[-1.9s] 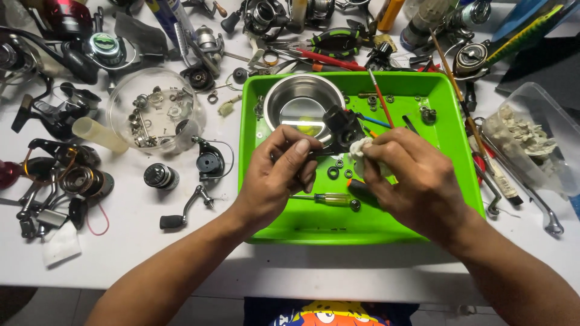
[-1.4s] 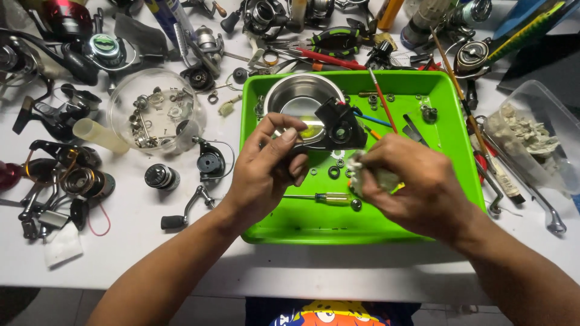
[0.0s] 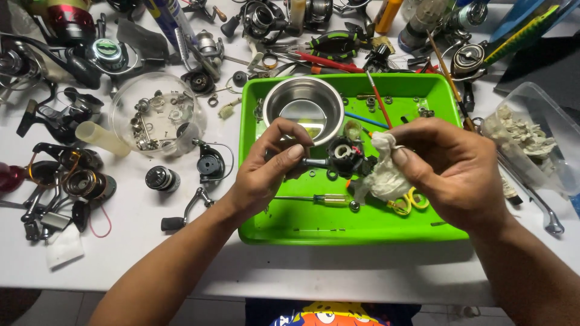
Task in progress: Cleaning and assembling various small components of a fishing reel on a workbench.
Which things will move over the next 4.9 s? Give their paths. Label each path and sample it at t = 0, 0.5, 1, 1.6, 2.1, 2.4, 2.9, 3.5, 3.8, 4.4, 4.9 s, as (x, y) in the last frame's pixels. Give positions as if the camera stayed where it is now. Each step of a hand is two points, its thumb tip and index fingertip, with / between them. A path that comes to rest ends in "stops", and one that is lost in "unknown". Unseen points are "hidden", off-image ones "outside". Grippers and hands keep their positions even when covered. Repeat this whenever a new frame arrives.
black fishing reel body: (343, 158) (355, 175) (356, 149) (340, 136) (335, 144) (340, 146) (338, 151) (342, 173) (340, 169) (344, 173) (345, 174)
crumpled white tissue: (384, 172) (380, 172) (368, 168) (380, 131) (366, 153) (397, 152) (361, 172) (360, 185) (362, 185) (360, 179) (355, 187)
left hand: (300, 151)/(305, 146) (306, 163)/(314, 156) (307, 160)/(313, 132) (316, 124)/(324, 117) (325, 123)/(330, 125) (324, 130)/(332, 122) (326, 130)/(334, 126) (337, 145)/(349, 140) (332, 142)/(343, 137) (345, 157)/(356, 148) (349, 163)/(355, 158)
right hand: (393, 158)/(388, 138) (372, 192)/(362, 165) (376, 161)/(363, 149) (384, 136)/(377, 112) (367, 151)/(369, 144) (403, 140)/(407, 137) (370, 185)/(358, 171) (369, 185)/(347, 160) (374, 182)/(352, 157) (373, 189)/(349, 178) (365, 195)/(350, 189)

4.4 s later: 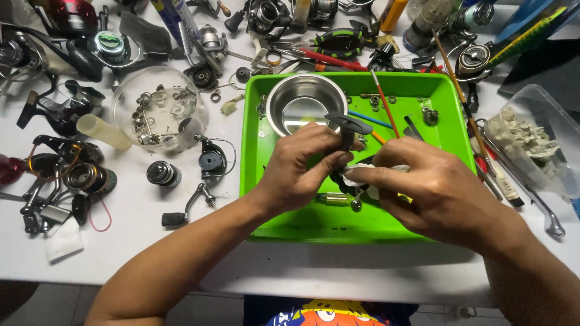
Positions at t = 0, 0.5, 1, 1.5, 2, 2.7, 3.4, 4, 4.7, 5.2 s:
black fishing reel body: (347, 170) (348, 172) (332, 153) (325, 168) (339, 179) (302, 208) (296, 207) stops
crumpled white tissue: (362, 177) (357, 186) (364, 181) (394, 185) stops
left hand: (347, 155)/(359, 145) (352, 161)/(358, 156) (320, 123)/(331, 118) (336, 141)/(357, 134) (339, 138)/(357, 143) (288, 154)/(295, 141) (299, 144)/(294, 156) (284, 126)/(281, 139) (276, 125)/(280, 119) (278, 143)/(295, 129)
right hand: (375, 188)/(352, 176) (367, 193)/(353, 187) (383, 185)/(356, 155) (391, 175)/(387, 150) (391, 136)/(385, 149) (342, 187)/(362, 203) (383, 146)/(393, 152) (394, 122)/(370, 109) (374, 128)/(372, 118) (364, 180)/(362, 177)

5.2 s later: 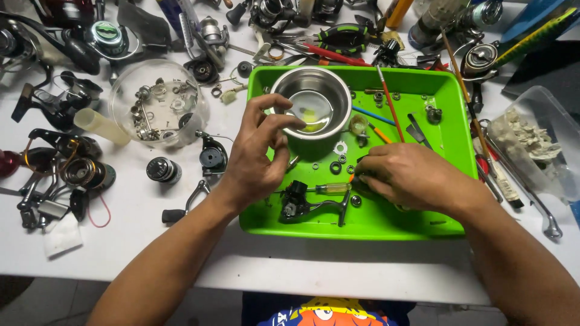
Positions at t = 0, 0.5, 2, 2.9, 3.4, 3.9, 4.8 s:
left hand: (283, 140)/(301, 128) (296, 144)/(310, 136) (318, 160)/(321, 149) (289, 143)/(296, 124) (292, 146)/(302, 127) (297, 143)/(307, 135) (300, 144)/(307, 140)
right hand: (368, 179)/(365, 176) (360, 168)/(358, 160) (358, 170)/(356, 164) (397, 142)/(377, 118) (369, 167)/(362, 151) (355, 166)/(352, 154) (360, 173)/(355, 164)

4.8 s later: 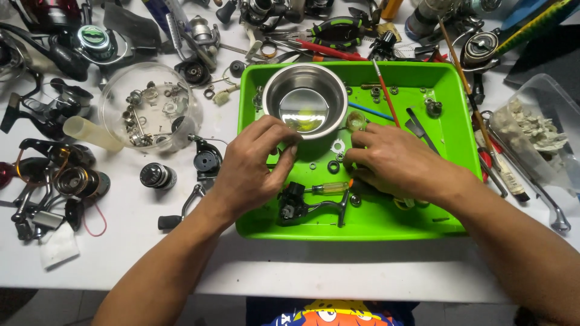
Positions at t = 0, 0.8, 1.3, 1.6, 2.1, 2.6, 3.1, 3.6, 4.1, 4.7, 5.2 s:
small metal ball bearing: (350, 167) (332, 161) (317, 157) (314, 155) (316, 154) (317, 156) (317, 157) (318, 158) (325, 169) stops
red-handled paintbrush: (387, 95) (387, 95) (387, 95) (383, 91) (467, 63) (421, 90) (400, 104) (412, 86) (440, 140) (438, 151) (438, 166)
left hand: (294, 144)/(301, 140) (328, 171)/(342, 164) (314, 167)/(322, 155) (312, 163)/(321, 149) (313, 163)/(323, 153) (313, 163)/(324, 151) (315, 164)/(325, 152) (315, 166)/(325, 158) (320, 177)/(331, 171) (321, 181)/(331, 175) (321, 179)/(329, 175)
right hand: (358, 171)/(353, 162) (327, 171)/(335, 157) (403, 73)/(410, 70) (389, 104)/(397, 90) (453, 39)/(431, 44) (385, 99)/(379, 106) (376, 114)/(370, 111) (389, 93)/(382, 104) (409, 150)/(388, 148) (399, 160)/(380, 162) (393, 166)/(376, 167)

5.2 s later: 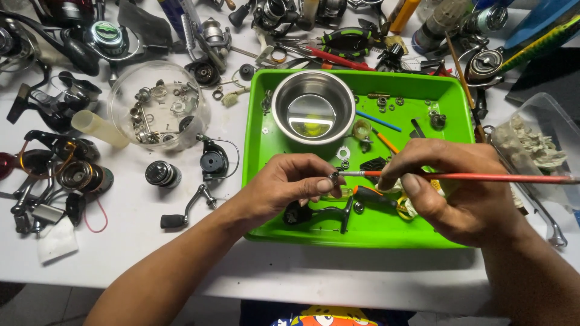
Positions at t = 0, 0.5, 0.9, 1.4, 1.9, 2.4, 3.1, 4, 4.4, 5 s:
red-handled paintbrush: (462, 177) (464, 209) (463, 219) (462, 222) (459, 222) (464, 208) (464, 218) stops
right hand: (405, 175)/(388, 175) (396, 188)/(381, 186) (399, 199)/(383, 192) (394, 201)/(379, 191) (398, 203)/(377, 196) (404, 194)/(388, 191) (395, 198)/(382, 189) (388, 201)/(386, 190) (389, 203)/(382, 193) (392, 206)/(384, 194)

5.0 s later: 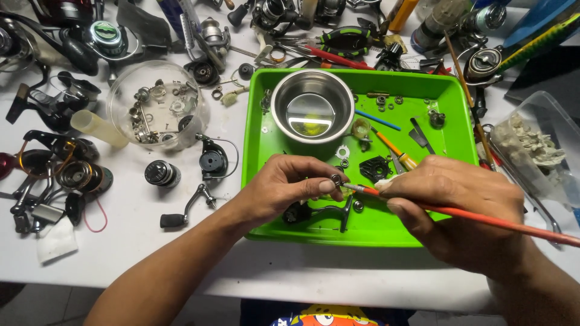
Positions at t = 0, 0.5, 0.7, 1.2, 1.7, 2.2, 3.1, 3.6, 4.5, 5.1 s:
red-handled paintbrush: (464, 214) (465, 210) (465, 213) (464, 219) (464, 228) (457, 237) (462, 216) (460, 218) (448, 217) (452, 218)
left hand: (332, 186)/(345, 179) (332, 189)/(344, 182) (333, 188)/(345, 184) (332, 186)/(345, 179) (333, 186)/(346, 179) (336, 185)/(345, 191) stops
right hand: (392, 204)/(384, 192) (399, 199)/(385, 188) (395, 200)/(384, 191) (387, 206)/(383, 195) (384, 207)/(380, 197) (381, 203)/(381, 194) (379, 198)/(383, 188) (378, 200)/(380, 187) (368, 200)/(376, 191) (375, 197)/(380, 187)

